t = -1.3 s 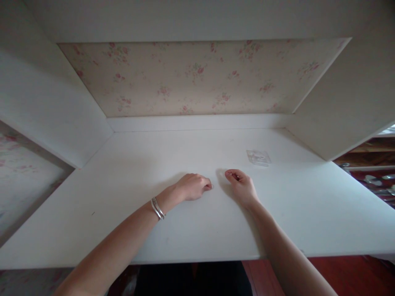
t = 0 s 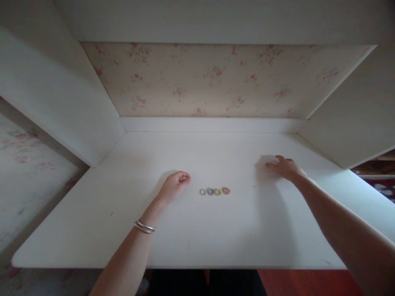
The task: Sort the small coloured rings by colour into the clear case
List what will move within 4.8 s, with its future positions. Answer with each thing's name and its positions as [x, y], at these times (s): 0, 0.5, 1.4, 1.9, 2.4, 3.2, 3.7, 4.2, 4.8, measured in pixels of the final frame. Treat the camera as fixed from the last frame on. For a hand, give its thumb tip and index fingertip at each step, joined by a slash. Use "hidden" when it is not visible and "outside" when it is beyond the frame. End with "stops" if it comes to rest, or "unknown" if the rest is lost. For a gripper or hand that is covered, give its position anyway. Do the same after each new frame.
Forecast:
clear plastic compartment case: [273, 164] [216, 161] [199, 172] [200, 171] [202, 170] [207, 173] stops
clear flat case lid: [274, 162] [216, 158] [202, 170] [213, 166] [240, 159] [240, 169] stops
small green ring: hidden hidden hidden hidden hidden hidden hidden [205, 192] [202, 181]
left hand: [191, 177]/[191, 180] [198, 184]/[191, 167] [201, 183]/[197, 165] unknown
right hand: [266, 162]/[276, 156] [221, 165]/[225, 155] [201, 176]/[202, 165] [212, 166]/[212, 160] [254, 161]/[250, 167] [250, 168]/[246, 171] [216, 185]/[211, 185] [219, 180]/[215, 181] [211, 190]/[208, 192]

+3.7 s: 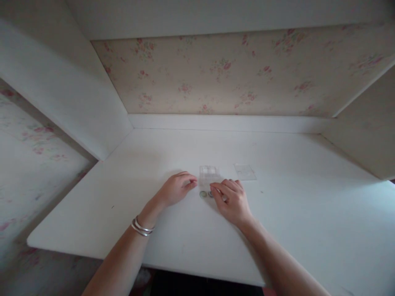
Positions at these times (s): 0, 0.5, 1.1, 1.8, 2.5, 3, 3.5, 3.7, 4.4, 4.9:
small green ring: hidden [203, 194] [201, 182] [207, 171] [204, 174] hidden hidden hidden hidden hidden
small green ring: hidden hidden hidden [201, 196] [206, 187] [209, 174] [206, 170] [213, 167] [206, 168] [205, 170]
left hand: [197, 185]/[199, 182] [201, 196]/[202, 200] [198, 181]/[199, 183] [204, 170]/[205, 171] [198, 182]/[199, 183] [203, 196]/[203, 200] [203, 194]/[203, 196] stops
right hand: [215, 188]/[210, 187] [219, 182]/[215, 183] [210, 193]/[207, 194] [203, 197]/[205, 202] [210, 187]/[207, 188] [214, 173]/[212, 175] [209, 167]/[208, 170] [216, 165]/[214, 168] [209, 165]/[208, 168] [211, 165]/[207, 168]

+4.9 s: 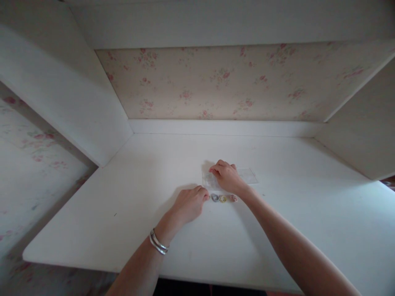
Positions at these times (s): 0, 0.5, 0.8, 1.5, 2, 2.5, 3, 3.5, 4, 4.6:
small green ring: [209, 197] [208, 179] [211, 172] [211, 177] hidden hidden hidden hidden hidden hidden
small grey ring: hidden hidden [217, 198] [214, 198] [216, 189] [222, 178] [222, 178] [221, 180] hidden hidden
small grey ring: hidden hidden hidden hidden hidden hidden [217, 199] [218, 199] [224, 178] [222, 181]
left hand: [206, 196]/[206, 199] [207, 180]/[207, 185] [210, 170]/[209, 172] [207, 184]/[206, 183] [209, 183]/[207, 174] [210, 185]/[210, 179] [215, 200]/[217, 201] [216, 199]/[218, 200] [221, 177]/[222, 178] [207, 181]/[209, 180]
right hand: [214, 169]/[210, 172] [222, 189]/[219, 191] [222, 198]/[220, 201] [220, 200]/[218, 203] [221, 191]/[217, 193] [228, 178]/[223, 178] [228, 178]/[223, 178] [230, 177]/[226, 178] [221, 201]/[221, 205] [217, 202]/[218, 206]

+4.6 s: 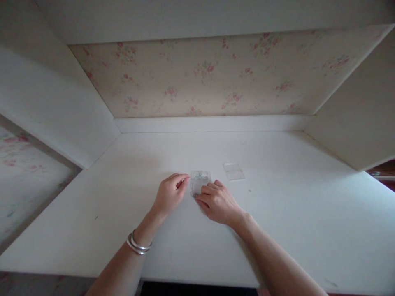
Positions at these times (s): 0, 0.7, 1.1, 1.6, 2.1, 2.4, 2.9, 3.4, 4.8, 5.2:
small grey ring: [196, 197] [193, 198] [196, 189] [208, 173] [205, 178] [205, 178] hidden hidden hidden hidden
small grey ring: hidden hidden hidden hidden hidden hidden [197, 199] [197, 199] [206, 177] [205, 177]
left hand: [189, 179]/[192, 178] [185, 188]/[191, 191] [187, 191]/[193, 193] [196, 201]/[199, 201] [197, 200]/[198, 200] [196, 198]/[198, 201] [194, 187]/[194, 189] [196, 186]/[195, 188] [194, 193]/[196, 195] [196, 199]/[197, 201]
right hand: [199, 200]/[201, 204] [197, 199]/[198, 203] [202, 192]/[199, 194] [213, 175]/[210, 174] [212, 176]/[209, 175] [214, 175]/[210, 175] [201, 200]/[201, 204] [201, 200]/[204, 205] [210, 179]/[207, 180] [211, 176]/[208, 177]

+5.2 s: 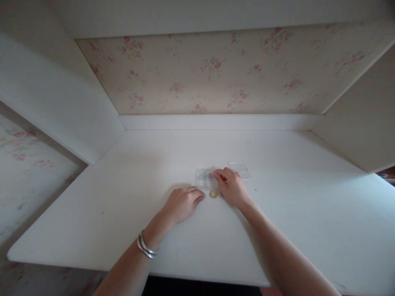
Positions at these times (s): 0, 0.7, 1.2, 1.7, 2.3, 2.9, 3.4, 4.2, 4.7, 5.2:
small grey ring: [204, 196] [208, 182] [212, 175] [212, 175] hidden hidden hidden hidden hidden hidden
small yellow ring: hidden hidden hidden [217, 195] [216, 197] [203, 182] [201, 185] [201, 185] [201, 185] hidden
small yellow ring: hidden hidden hidden hidden hidden [213, 195] [211, 196] [208, 182] [213, 176] [211, 183]
small yellow ring: hidden hidden hidden hidden hidden hidden hidden [212, 197] [211, 197] [205, 187]
left hand: [202, 197]/[203, 199] [203, 185]/[205, 185] [211, 173]/[212, 173] [213, 200]/[215, 196] [216, 200]/[217, 201] [200, 185]/[202, 184] [196, 183]/[200, 181] [209, 201]/[212, 200] [209, 200]/[211, 202] [204, 189]/[206, 189]
right hand: [217, 174]/[213, 175] [224, 169]/[220, 170] [226, 169]/[221, 170] [226, 172]/[220, 174] [222, 174]/[217, 176] [217, 194]/[217, 198] [215, 198]/[218, 203] [212, 183]/[209, 184] [217, 176]/[215, 178] [215, 184]/[213, 186]

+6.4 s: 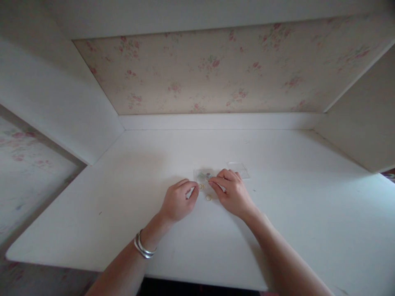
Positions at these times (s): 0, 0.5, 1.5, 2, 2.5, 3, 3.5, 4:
small yellow ring: [209, 197] [209, 198] [203, 186] [201, 185] hidden hidden hidden hidden
small pink ring: hidden hidden hidden hidden [220, 194] [218, 181] [211, 187] [211, 187]
left hand: [198, 188]/[200, 191] [207, 204]/[211, 201] [201, 188]/[202, 187] [203, 194]/[204, 194] [207, 200]/[209, 201] [209, 202]/[209, 204] [208, 203]/[209, 205] [225, 201]/[226, 199]
right hand: [212, 183]/[208, 184] [216, 176]/[213, 177] [219, 175]/[215, 176] [230, 191]/[227, 195] [225, 196]/[218, 196] [225, 184]/[220, 182] [224, 179]/[219, 179] [232, 175]/[228, 176]

